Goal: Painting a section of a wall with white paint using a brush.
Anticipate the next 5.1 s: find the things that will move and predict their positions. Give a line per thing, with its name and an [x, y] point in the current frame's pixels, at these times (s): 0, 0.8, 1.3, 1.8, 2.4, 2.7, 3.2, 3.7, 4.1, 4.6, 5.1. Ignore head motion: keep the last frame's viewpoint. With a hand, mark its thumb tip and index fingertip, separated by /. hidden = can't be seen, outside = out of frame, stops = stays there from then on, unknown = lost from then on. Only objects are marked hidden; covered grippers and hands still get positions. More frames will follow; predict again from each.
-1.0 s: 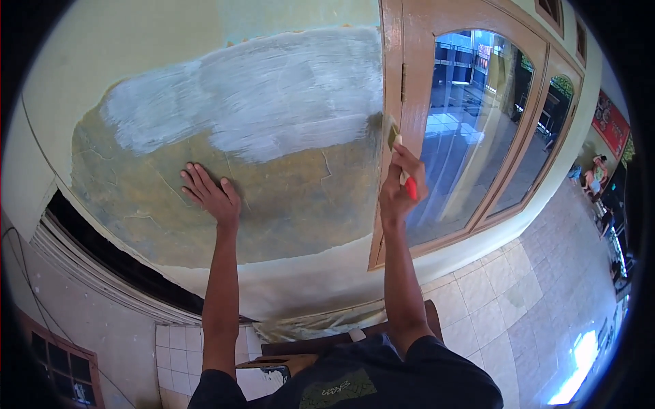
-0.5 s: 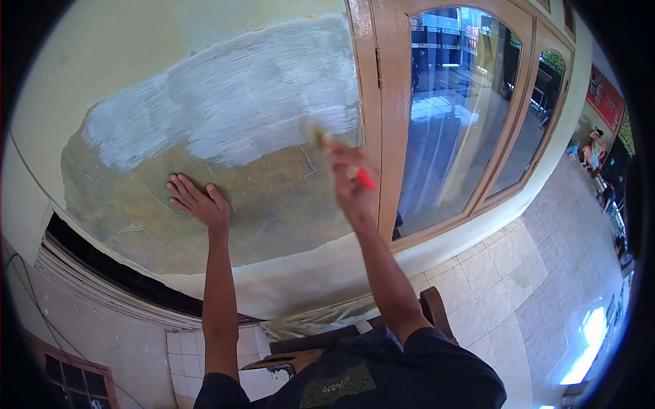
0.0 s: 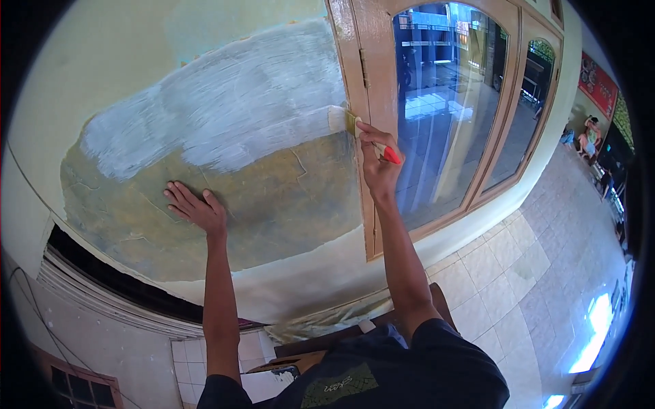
paintbrush with red-tipped handle: [366, 135] [329, 144] [346, 136] [354, 141] [356, 142] [343, 143] [347, 130] [255, 153] [212, 171] [291, 151] [281, 120]
right hand: [363, 138]/[365, 136] [328, 154]/[325, 153] [333, 145]/[330, 143] [341, 143]/[339, 142] [339, 150]/[340, 151] [335, 152]/[334, 154] [332, 137]/[332, 137] [259, 159]/[257, 157] [210, 184]/[206, 186] [273, 153]/[267, 154] [269, 123]/[265, 118]

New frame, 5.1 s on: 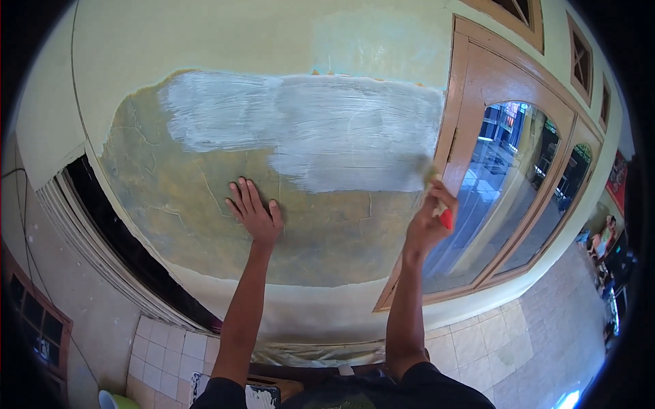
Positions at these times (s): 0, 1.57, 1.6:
paintbrush with red-tipped handle: [437, 194] [362, 117] [394, 121]
right hand: [424, 191]/[425, 186] [348, 128]/[350, 117] [381, 127]/[384, 118]

